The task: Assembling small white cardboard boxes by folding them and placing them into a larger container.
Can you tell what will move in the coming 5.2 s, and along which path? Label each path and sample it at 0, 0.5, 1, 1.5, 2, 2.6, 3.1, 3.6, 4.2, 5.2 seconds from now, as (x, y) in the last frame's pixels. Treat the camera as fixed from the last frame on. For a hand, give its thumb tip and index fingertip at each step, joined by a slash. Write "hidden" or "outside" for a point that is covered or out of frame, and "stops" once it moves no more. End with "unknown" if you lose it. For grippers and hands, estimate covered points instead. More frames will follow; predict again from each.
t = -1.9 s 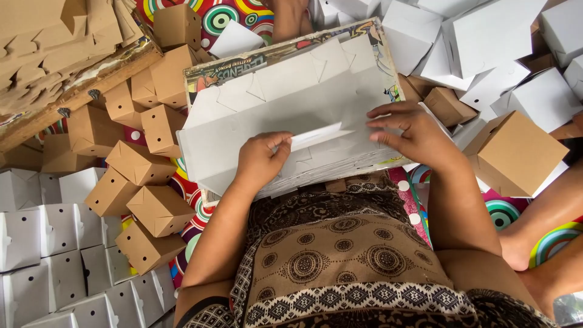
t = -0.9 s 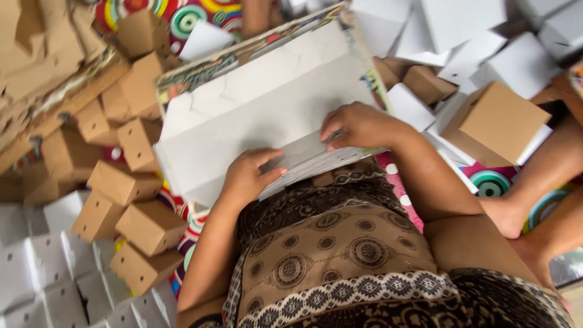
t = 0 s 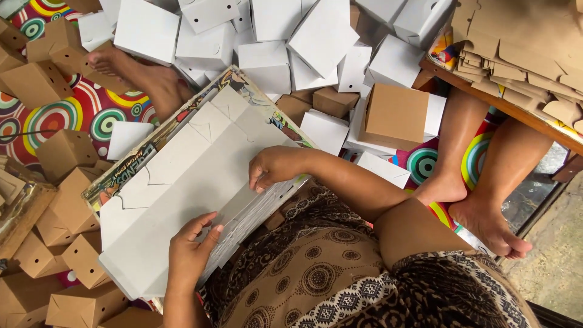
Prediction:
white cardboard box: (196, 182) (197, 183) (199, 182) (205, 184) (201, 181) (209, 187) (180, 203) (174, 206) (133, 218) (161, 218)
left hand: (221, 231)/(215, 216) (226, 237)/(217, 219) (230, 239)/(218, 219) (229, 235)/(223, 219) (203, 219)/(211, 219) (191, 211)/(193, 208) (212, 204)/(214, 200) (226, 212)/(228, 205) (149, 219)/(140, 217) (206, 225)/(196, 222)
right hand: (263, 192)/(255, 188) (259, 187)/(254, 188) (257, 205)/(249, 191) (251, 208)/(244, 200) (245, 196)/(236, 192) (278, 184)/(250, 150) (242, 176)/(244, 179) (238, 188)/(238, 194) (223, 233)/(210, 204) (215, 216)/(207, 219)

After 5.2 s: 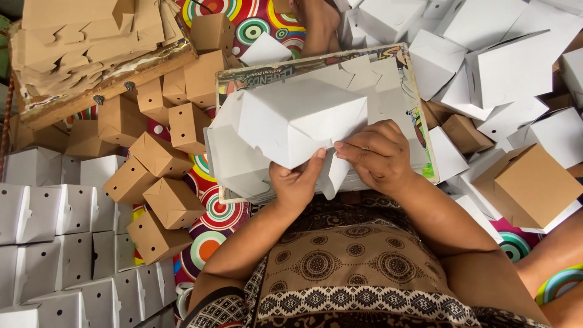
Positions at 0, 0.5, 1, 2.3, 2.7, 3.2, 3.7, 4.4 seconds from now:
white cardboard box: (296, 123) (293, 120) (340, 136) (374, 111) (332, 104) (303, 102) (305, 96) (304, 122)
left hand: (320, 153)/(315, 145) (318, 157)/(308, 139) (352, 209)/(357, 176) (319, 139)/(330, 141) (334, 140)/(339, 144) (298, 93)/(305, 91) (297, 106)/(293, 110) (340, 127)/(333, 121)
right hand: (342, 148)/(335, 146) (334, 146)/(332, 136) (366, 70)/(362, 63) (409, 124)/(407, 125) (359, 138)/(354, 139) (374, 127)/(371, 118) (341, 131)/(338, 131) (355, 114)/(355, 122)

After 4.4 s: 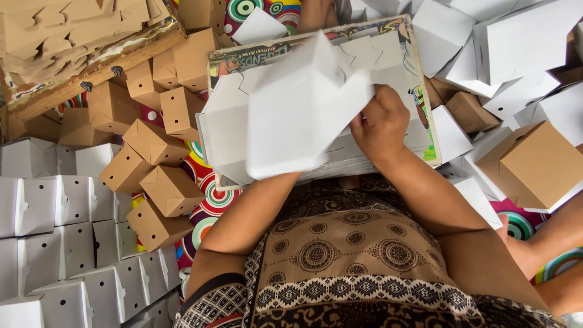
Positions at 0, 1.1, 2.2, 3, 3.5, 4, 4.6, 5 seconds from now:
white cardboard box: (301, 105) (330, 109) (324, 109) (324, 108) (370, 70) hidden hidden hidden
white cardboard box: (228, 123) (228, 123) (228, 123) (228, 123) (228, 123) (228, 123) (332, 100) (328, 101)
left hand: (339, 110)/(332, 103) (295, 120)/(287, 108) (293, 122)/(288, 108) (319, 147)/(300, 105) (320, 150)/(305, 109) (333, 168)/(331, 142) (322, 150)/(324, 142) (332, 158)/(333, 149)
right hand: (355, 95)/(355, 104) (369, 99)/(361, 100) (358, 109)/(353, 102) (343, 141)/(349, 84) (407, 60)/(404, 52) unknown

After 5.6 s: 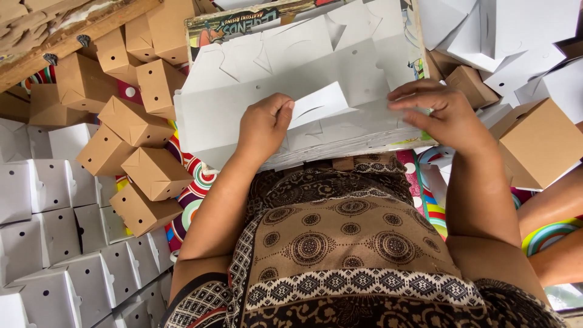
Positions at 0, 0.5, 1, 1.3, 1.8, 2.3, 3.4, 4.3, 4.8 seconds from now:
white cardboard box: (291, 96) (279, 97) (268, 94) (230, 64) (245, 78) (260, 81) (335, 84) (323, 71) (310, 74)
left hand: (289, 106)/(291, 108) (311, 111)/(315, 116) (301, 107)/(309, 106) (207, 67)/(205, 59) (246, 93)/(235, 92) (268, 101)/(251, 93) (307, 147)/(314, 133) (305, 102)/(312, 107) (325, 111)/(326, 109)
right hand: (402, 121)/(390, 107) (350, 104)/(350, 111) (330, 114)/(328, 117) (303, 133)/(311, 104) (306, 112)/(305, 109) (308, 98)/(300, 100) (367, 41)/(365, 32) (385, 78)/(385, 79) (341, 106)/(341, 111)

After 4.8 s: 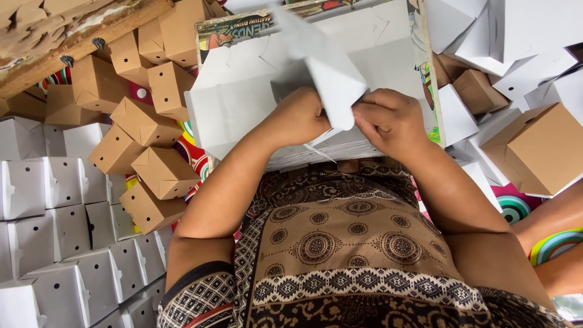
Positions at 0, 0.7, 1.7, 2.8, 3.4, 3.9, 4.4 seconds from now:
white cardboard box: (323, 77) (296, 60) (297, 72) (302, 88) (332, 94) (333, 91) (326, 99)
left hand: (337, 113)/(338, 112) (294, 70)/(289, 64) (301, 77)/(290, 81) (340, 99)/(329, 80) (360, 142)/(365, 136) (294, 115)/(282, 85) (287, 100)/(284, 87)
right hand: (353, 108)/(353, 113) (329, 105)/(343, 90) (344, 100)/(332, 103) (349, 91)/(340, 90) (374, 101)/(379, 97) (383, 93)/(378, 74) (362, 87)/(358, 94)

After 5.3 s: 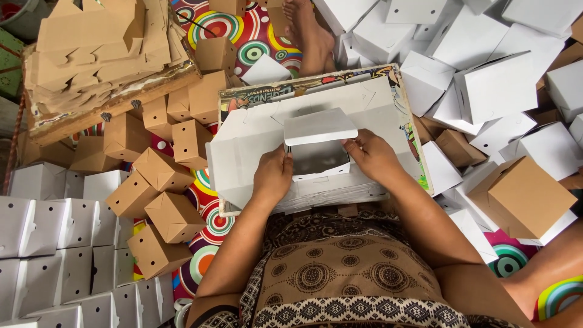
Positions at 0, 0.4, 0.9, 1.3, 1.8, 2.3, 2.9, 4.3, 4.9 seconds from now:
left hand: (287, 155)/(287, 142) (290, 156)/(287, 147) (301, 157)/(297, 149) (310, 164)/(282, 121) (301, 156)/(286, 131) (294, 155)/(291, 140) (304, 163)/(308, 147) (331, 183)/(331, 159) (334, 182)/(337, 172)
right hand: (348, 141)/(350, 144) (351, 130)/(350, 124) (347, 145)/(348, 134) (347, 154)/(357, 109) (349, 149)/(348, 121) (345, 155)/(345, 126) (344, 160)/(336, 144) (466, 137)/(469, 130) (431, 149)/(430, 142)

